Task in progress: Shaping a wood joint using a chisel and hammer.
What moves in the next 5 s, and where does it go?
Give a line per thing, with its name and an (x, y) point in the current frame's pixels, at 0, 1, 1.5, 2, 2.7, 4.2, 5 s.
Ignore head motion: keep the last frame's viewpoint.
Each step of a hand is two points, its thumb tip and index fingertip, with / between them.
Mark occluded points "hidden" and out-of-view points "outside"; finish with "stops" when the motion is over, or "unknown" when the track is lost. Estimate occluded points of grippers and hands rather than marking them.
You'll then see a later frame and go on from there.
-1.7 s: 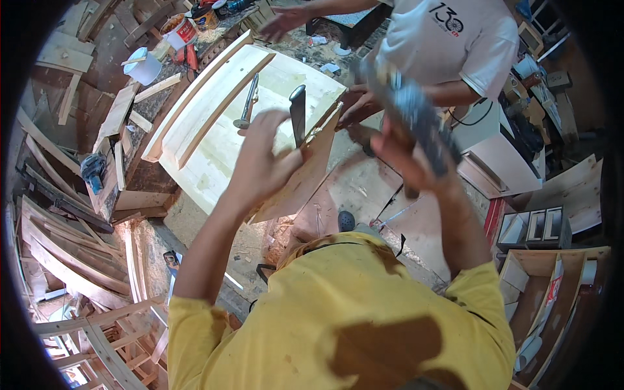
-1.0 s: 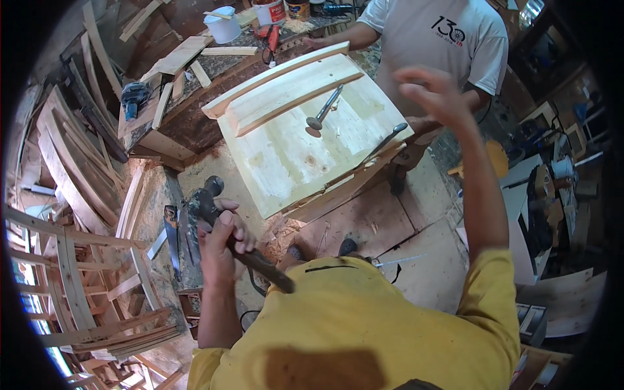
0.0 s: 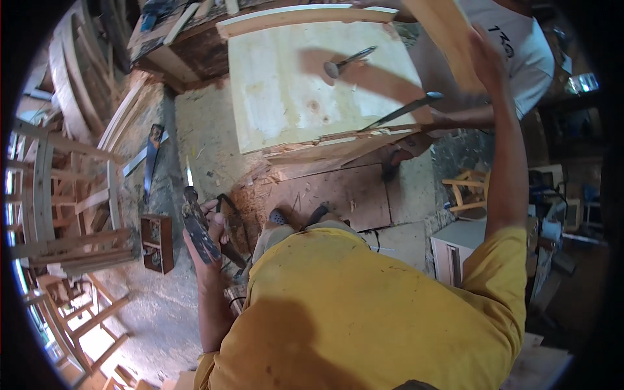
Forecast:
claw hammer with wooden handle: (205, 234) (284, 262) (296, 250) (285, 237) (284, 222) (275, 259) (231, 215)
flat dark steel chisel: (402, 111) (402, 111) (402, 111) (402, 111) (402, 111) (402, 111) (405, 130)
short pale wooden board: (447, 37) (427, 120) (433, 119) (428, 121) (436, 120) (343, 23) (331, 85)
left hand: (219, 214)/(214, 206) (304, 238)/(278, 221) (315, 229)/(294, 212) (305, 218)/(284, 203) (300, 204)/(284, 188) (290, 239)/(271, 224) (247, 198)/(227, 174)
right hand: (464, 33)/(462, 32) (468, 123)/(477, 113) (470, 123)/(479, 115) (467, 125)/(476, 118) (462, 126)/(468, 117) (406, 37)/(409, 29) (436, 119)/(382, 106)

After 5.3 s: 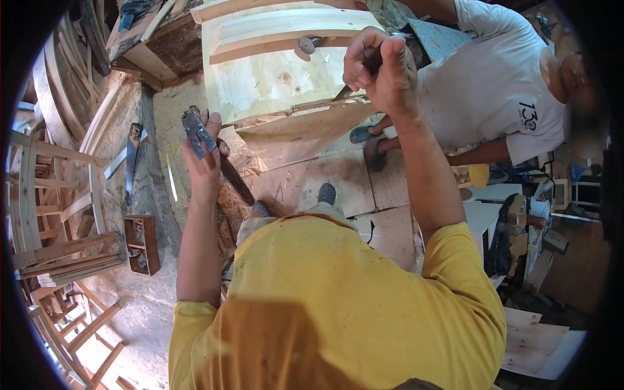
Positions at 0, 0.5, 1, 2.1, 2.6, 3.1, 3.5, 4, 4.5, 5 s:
claw hammer with wooden handle: (211, 148) (211, 147) (212, 145) (212, 132) (212, 133) (213, 143) stops
flat dark steel chisel: (365, 68) (360, 60) (365, 57) (409, 49) (364, 104) (366, 129) (363, 118) (414, 138) (419, 113) (411, 66)
left hand: (216, 120)/(213, 112) (221, 118)/(211, 115) (217, 116)/(214, 119) (216, 103)/(207, 102) (219, 102)/(219, 106) (221, 116)/(217, 116) (218, 115)/(214, 113) (213, 111)/(220, 124) (211, 114)/(215, 124) (209, 114)/(218, 124)
right hand: (400, 38)/(347, 59) (385, 20)/(342, 49) (396, 24)/(355, 50) (377, 55)/(379, 65) (341, 93)/(348, 111) (344, 104)/(346, 116) (341, 107)/(345, 118) (389, 122)/(388, 118) (417, 84)/(413, 88) (399, 40)/(393, 52)

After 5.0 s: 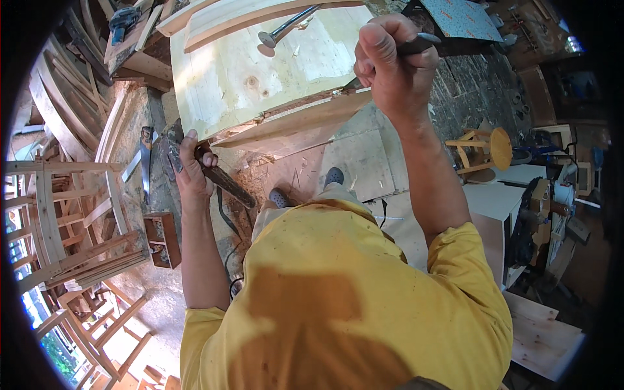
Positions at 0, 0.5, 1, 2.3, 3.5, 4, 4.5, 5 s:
claw hammer with wooden handle: (197, 163) (200, 159) (201, 161) (199, 157) (238, 212) (264, 207) (408, 77) (316, 50)
flat dark steel chisel: (392, 58) (357, 46) (360, 46) (394, 118) (256, 205) (247, 144) (199, 176) (180, 111)
left hand: (190, 132)/(203, 138) (190, 133)/(200, 138) (191, 132)/(200, 138) (193, 127)/(202, 134) (258, 241)/(269, 211) (293, 239)/(273, 157) (190, 171)/(195, 162) (126, 100)/(137, 83)
right hand: (365, 28)/(366, 43) outside/(341, 11) outside/(350, 16) (372, 87)/(376, 97) (250, 183)/(238, 171) (309, 214)/(290, 179) (376, 148)/(365, 121) (277, 120)/(291, 92)

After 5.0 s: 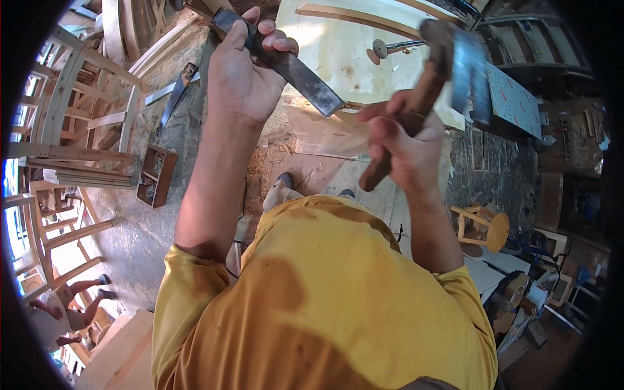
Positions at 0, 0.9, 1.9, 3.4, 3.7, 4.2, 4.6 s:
claw hammer with wooden handle: (431, 86) (418, 75) (447, 71) (443, 71) stops
flat dark steel chisel: (281, 62) (311, 84) (318, 55) (292, 67) (304, 69) (351, 79) (353, 82)
left hand: (236, 19)/(256, 11) (272, 47)/(286, 39) outside/(321, 17) (232, 16)/(301, 47) (236, 14)/(313, 44) outside/(375, 55) (378, 14)/(381, 56)
right hand: (374, 121)/(390, 105) (357, 121)/(373, 95) (415, 94)/(418, 88) (425, 86)/(426, 80) stops

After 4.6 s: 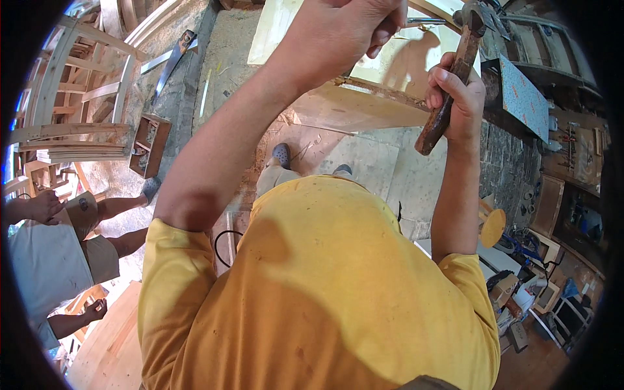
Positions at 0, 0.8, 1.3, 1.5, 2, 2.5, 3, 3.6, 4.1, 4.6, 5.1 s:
claw hammer with wooden handle: (462, 58) (467, 61) (562, 84) (561, 49) (471, 25) (558, 63) (407, 7) (560, 90) outside hidden hidden
flat dark steel chisel: (357, 54) (350, 55) (355, 61) (357, 62) (357, 54) (352, 63) (350, 60) (349, 20) (353, 6) outside (306, 4)
left hand: outside/(394, 27) outside/(376, 21) outside/(385, 30) (398, 0)/(390, 39) outside/(379, 31) (390, 2)/(391, 40) outside/(373, 33) outside/(373, 16) (396, 4)/(392, 13) outside/(350, 10) outside/(343, 16)

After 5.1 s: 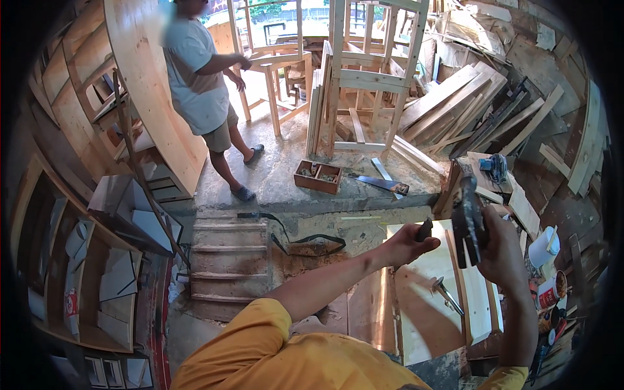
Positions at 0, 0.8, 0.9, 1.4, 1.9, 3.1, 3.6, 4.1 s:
claw hammer with wooden handle: (470, 219) (454, 209) (441, 222) (438, 227) (447, 215) (512, 233) (446, 226) (452, 226)
flat dark steel chisel: (422, 232) (424, 230) (421, 235) (418, 236) (425, 232) (429, 233) (413, 247) (420, 241)
left hand: (436, 242)/(425, 251) (430, 242)/(436, 238) (434, 243)/(438, 241) (433, 242)/(436, 242) (428, 234)/(432, 237) (446, 247)/(433, 253) (444, 246)/(439, 251) (445, 242)/(445, 248)
right hand: (474, 240)/(482, 228) (465, 225)/(468, 216) (462, 233)/(464, 224) (459, 239)/(462, 231) (460, 240)/(458, 222) (491, 228)/(495, 216) (464, 244)/(461, 228) (460, 241)/(454, 219)

